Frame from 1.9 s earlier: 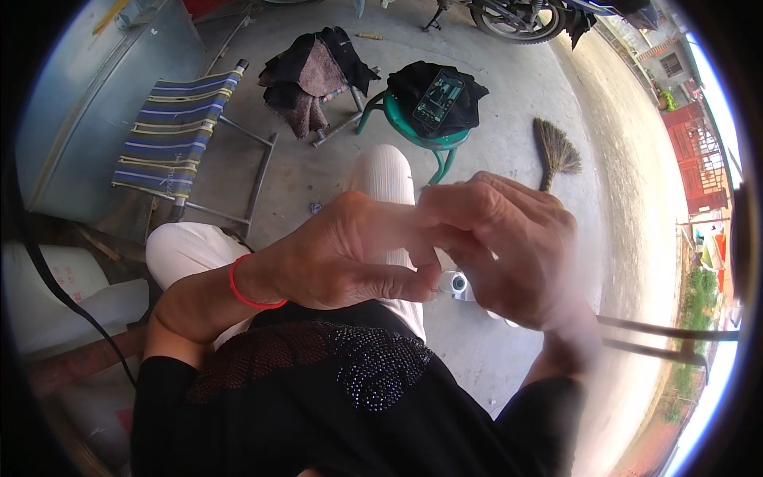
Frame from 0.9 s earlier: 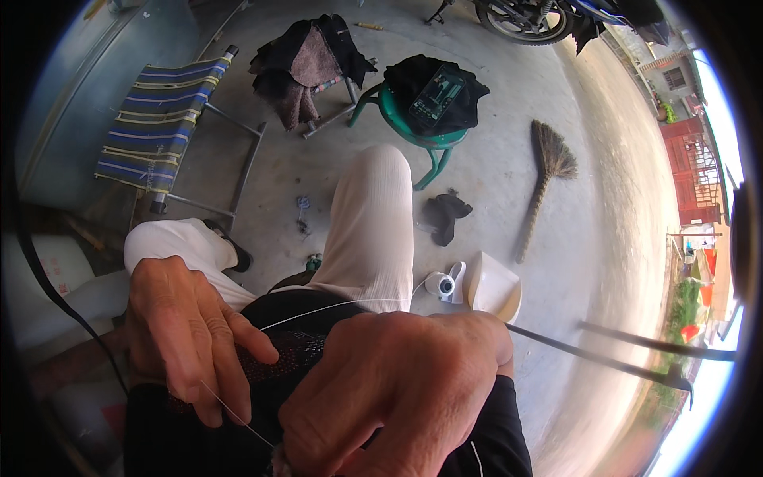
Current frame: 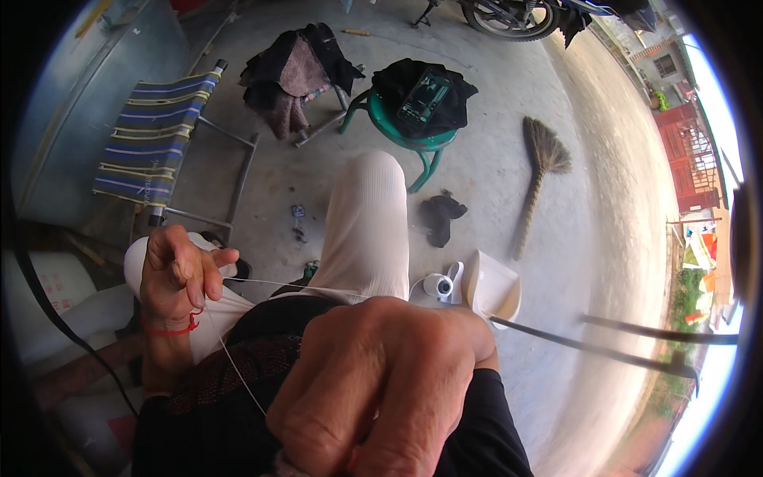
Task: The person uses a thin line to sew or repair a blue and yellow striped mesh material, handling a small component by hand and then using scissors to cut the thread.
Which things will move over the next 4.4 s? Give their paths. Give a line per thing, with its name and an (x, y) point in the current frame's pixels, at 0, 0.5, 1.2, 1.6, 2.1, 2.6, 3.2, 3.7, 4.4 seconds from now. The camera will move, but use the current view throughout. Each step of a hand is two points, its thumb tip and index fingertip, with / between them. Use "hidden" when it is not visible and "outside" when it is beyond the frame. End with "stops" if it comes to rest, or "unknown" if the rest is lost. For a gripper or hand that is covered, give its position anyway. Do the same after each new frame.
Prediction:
thin white thread: (292, 285) (295, 323) (185, 279) (169, 279) (249, 189) (262, 207) (262, 208) (255, 208) hidden
left hand: (174, 268)/(182, 270) (201, 196)/(208, 201) (230, 160)/(235, 164) (222, 159)/(228, 163) (231, 198)/(247, 204) (246, 211)/(262, 218) (251, 213)/(265, 218) (256, 219)/(264, 217) (249, 206)/(239, 211)
right hand: outside outside (222, 476)/(270, 450) (226, 413)/(221, 397) (253, 195)/(262, 198) (266, 216)/(279, 222) (266, 215)/(277, 224) (260, 212)/(268, 220) (261, 227)/(271, 222)

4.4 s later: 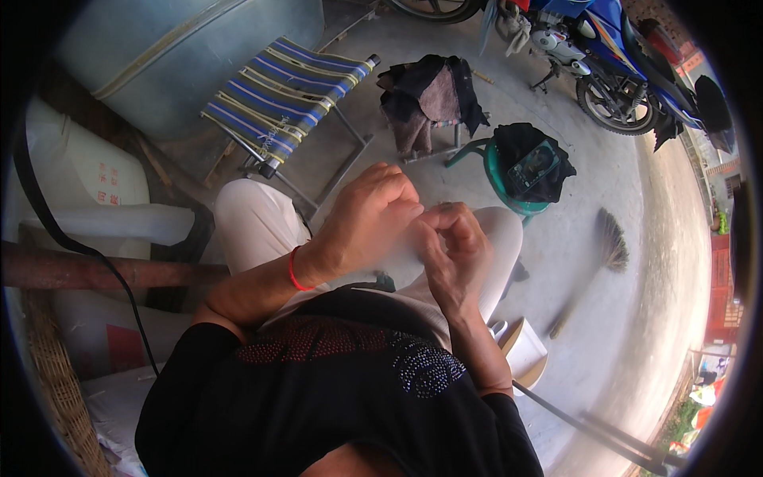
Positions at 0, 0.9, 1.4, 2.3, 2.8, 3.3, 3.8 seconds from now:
left hand: (420, 206)/(406, 206) (422, 230)/(424, 220) stops
right hand: (413, 227)/(425, 227) (438, 221)/(446, 227) stops

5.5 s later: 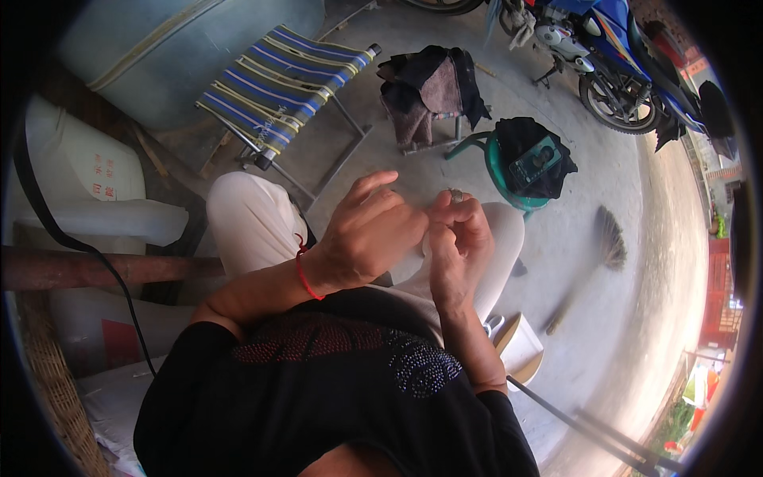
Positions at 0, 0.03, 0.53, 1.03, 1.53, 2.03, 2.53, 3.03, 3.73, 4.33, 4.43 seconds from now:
thin white thread: hidden hidden (460, 207) (522, 230) (531, 257) (594, 289) (552, 179) (511, 177) (311, 127) (259, 192) (319, 240)
small sewing needle: hidden hidden hidden (398, 152) (554, 211) hidden hidden hidden (125, 45) (146, 49) hidden
left hand: (413, 223)/(413, 221) (416, 224)/(412, 223) (408, 205)/(420, 202) (374, 145)/(398, 144) (540, 193)/(549, 202) (561, 135)/(575, 144) unknown
right hand: (433, 225)/(438, 219) (433, 225)/(437, 218) (488, 198)/(486, 201) (561, 254)/(556, 257) (520, 319)/(517, 324) (596, 367)/(591, 371) (609, 348)/(604, 352) (597, 331)/(592, 338) (584, 329)/(576, 331) (571, 324)/(568, 327) (546, 313)/(547, 316)

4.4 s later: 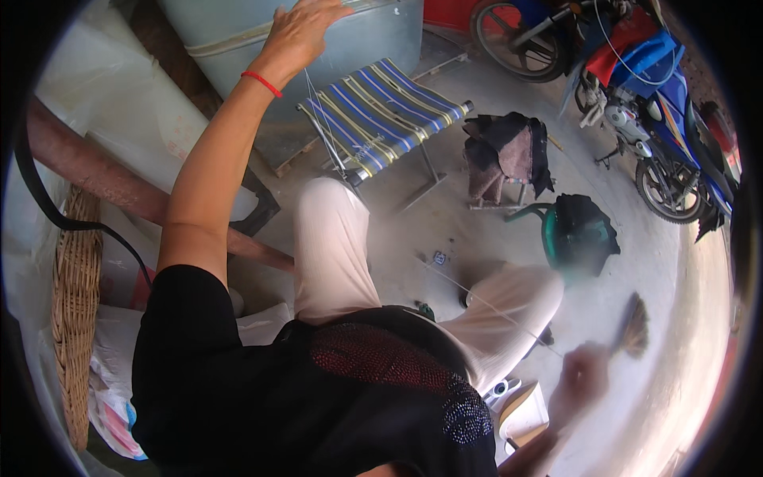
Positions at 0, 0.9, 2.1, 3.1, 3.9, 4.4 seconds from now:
thin white thread: (411, 253) (517, 332) (452, 298) (439, 291) (493, 422) (518, 255)
left hand: (307, 26)/(341, 12) (529, 312)/(530, 312) (471, 473)/(449, 462) (482, 465)/(463, 453) (503, 383)/(500, 377) (506, 263)/(510, 258)
right hand: (572, 359)/(573, 360) (545, 307)/(563, 294) outside/(533, 471) (537, 472)/(526, 471) (539, 442)/(531, 435) (507, 267)/(503, 245)

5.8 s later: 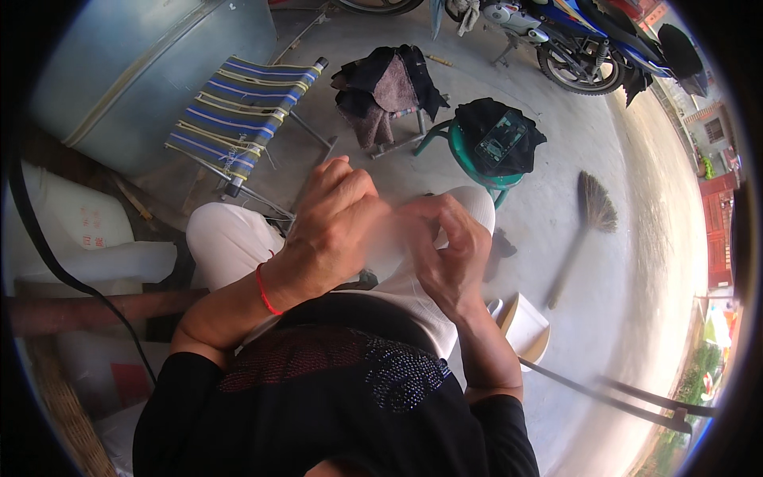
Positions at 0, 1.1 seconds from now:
thin white thread: (411, 280) (397, 272)
right hand: (409, 218)/(413, 214) (398, 232)/(401, 236)

